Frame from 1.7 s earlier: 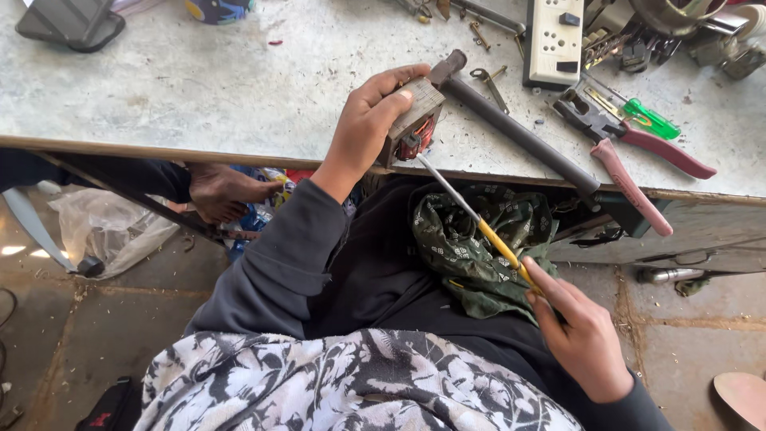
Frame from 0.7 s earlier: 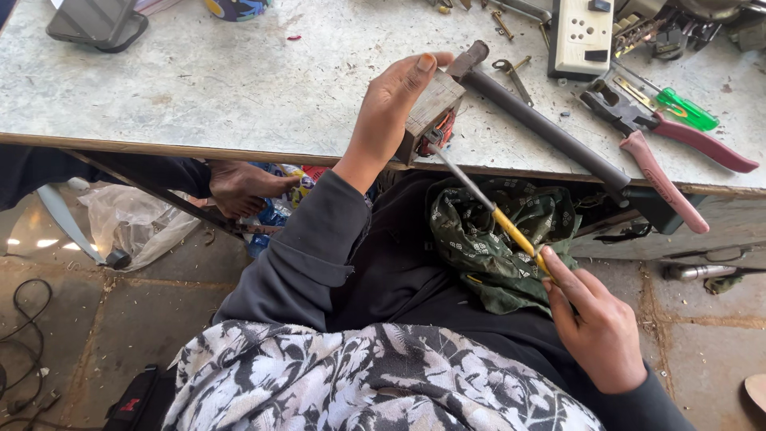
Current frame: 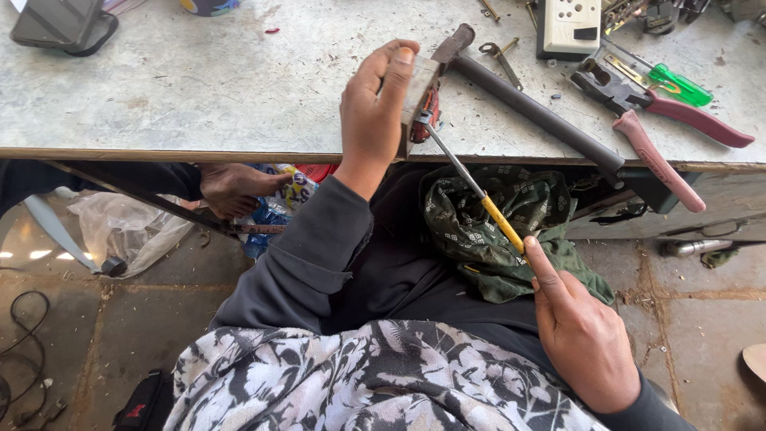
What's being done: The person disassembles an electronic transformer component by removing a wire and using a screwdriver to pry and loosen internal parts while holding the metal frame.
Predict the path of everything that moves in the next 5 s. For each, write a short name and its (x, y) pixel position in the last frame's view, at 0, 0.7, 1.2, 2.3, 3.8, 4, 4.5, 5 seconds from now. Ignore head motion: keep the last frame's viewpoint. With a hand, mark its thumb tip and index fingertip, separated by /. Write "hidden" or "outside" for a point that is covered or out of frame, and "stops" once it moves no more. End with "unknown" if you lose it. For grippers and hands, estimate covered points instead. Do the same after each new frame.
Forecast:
small transformer with red coil: (418, 105) (419, 105) (422, 105) (422, 112) (372, 79) (367, 93) (359, 100) (361, 103)
long screwdriver with yellow shaft and green handle: (505, 227) (524, 232) (518, 224) (526, 226) (518, 215) (500, 223) (481, 229) (465, 226)
left hand: (403, 59)/(415, 52) (407, 56)/(423, 46) (409, 58)/(425, 48) (421, 75)/(424, 41) (374, 63)/(361, 23) (363, 91)/(346, 63) (364, 103)/(336, 69) (354, 101)/(340, 60)
right hand: (538, 292)/(534, 239) (542, 289)/(544, 247) (538, 277)/(542, 234) (545, 275)/(553, 234) (541, 274)/(550, 225) (525, 278)/(531, 227) (507, 286)/(507, 233) (501, 281)/(493, 232)

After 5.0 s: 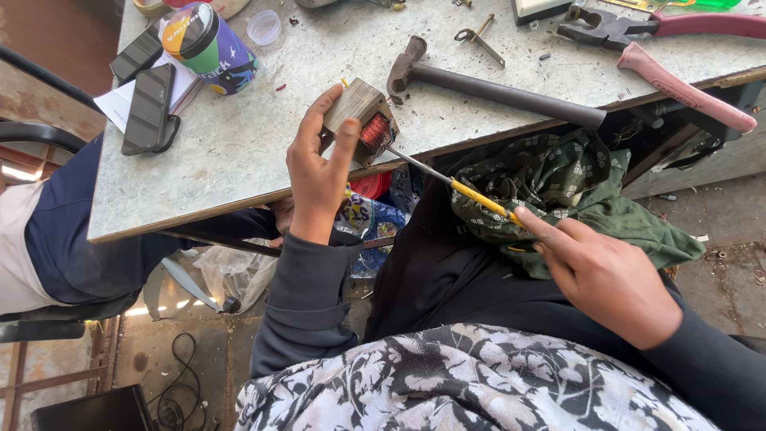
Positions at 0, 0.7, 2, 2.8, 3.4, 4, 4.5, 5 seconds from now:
small transformer with red coil: (363, 121) (364, 119) (357, 113) (371, 116) (382, 120) (390, 112) (390, 109) (378, 105)
long screwdriver with yellow shaft and green handle: (493, 206) (519, 195) (512, 193) (507, 204) (547, 177) (511, 199) (515, 195) (489, 193)
left hand: (354, 122)/(338, 91) (364, 134)/(362, 113) (365, 79)/(335, 51) (363, 127)/(346, 100) (369, 105)/(379, 69) (371, 101)/(374, 63) (373, 103)/(368, 59) (360, 96)/(353, 55)
right hand: (545, 253)/(522, 205) (570, 248)/(550, 193) (558, 250)/(545, 196) (555, 253)/(538, 206) (569, 233)/(563, 190) (557, 248)/(540, 205) (573, 256)/(542, 205) (519, 246)/(506, 202)

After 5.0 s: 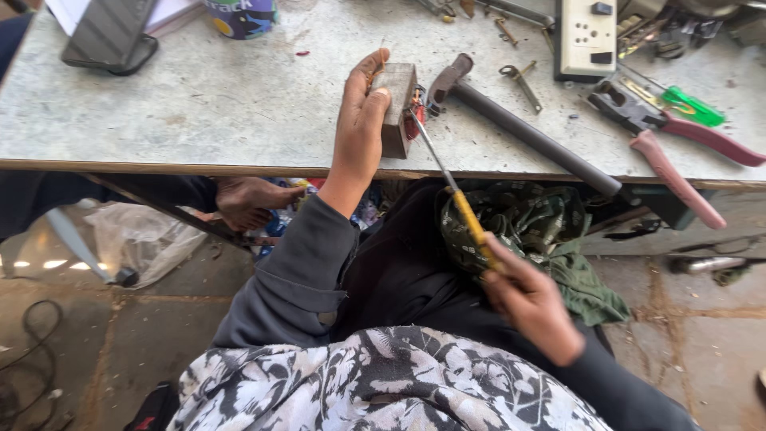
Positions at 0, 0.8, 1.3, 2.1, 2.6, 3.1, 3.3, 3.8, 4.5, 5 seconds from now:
small transformer with red coil: (397, 109) (398, 116) (397, 117) (402, 123) (402, 122) (405, 123) (404, 122) (408, 119) (411, 120) (408, 112)
long screwdriver with yellow shaft and green handle: (473, 225) (503, 219) (504, 222) (505, 231) (504, 230) (523, 219) (544, 207) (492, 228) (551, 219) (516, 233)
left hand: (384, 94)/(386, 50) (387, 110)/(392, 68) (385, 106)/(398, 63) (390, 107)/(413, 73) (396, 101)/(409, 71) (400, 105)/(413, 70) (402, 106)/(415, 68) (401, 98)/(412, 65) (404, 97)/(415, 66) (426, 126)/(402, 64)
right hand: (489, 281)/(486, 237) (526, 271)/(526, 225) (530, 275)/(526, 231) (540, 285)/(530, 240) (539, 284)/(528, 240) (571, 279)/(555, 228) (610, 275)/(573, 224) (526, 282)/(517, 241) (555, 282)/(558, 238) (544, 285)/(542, 243)

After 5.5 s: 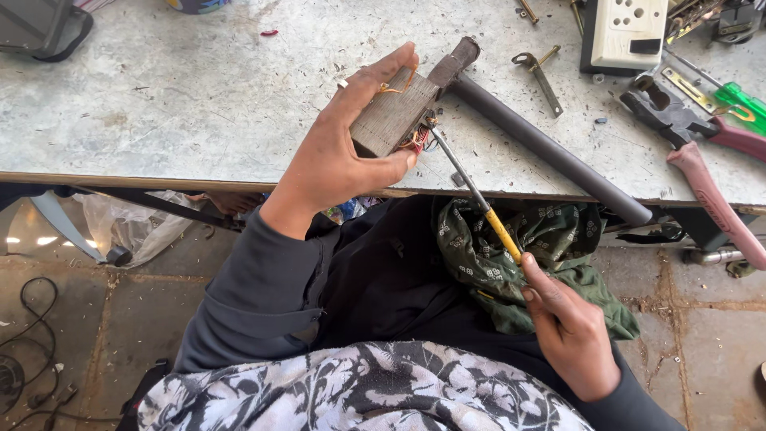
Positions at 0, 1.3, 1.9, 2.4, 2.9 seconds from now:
long screwdriver with yellow shaft and green handle: (506, 238) (598, 240) (550, 253) (51, 101) outside
left hand: (410, 163)/(404, 59) (375, 133)/(376, 34) (469, 260)/(541, 225) (96, 114)/(50, 40) (246, 17)/outside
right hand: (529, 295)/(529, 254) (638, 308)/(644, 269) (677, 335)/(725, 330) (564, 213)/(578, 168) (547, 192)/(566, 138)

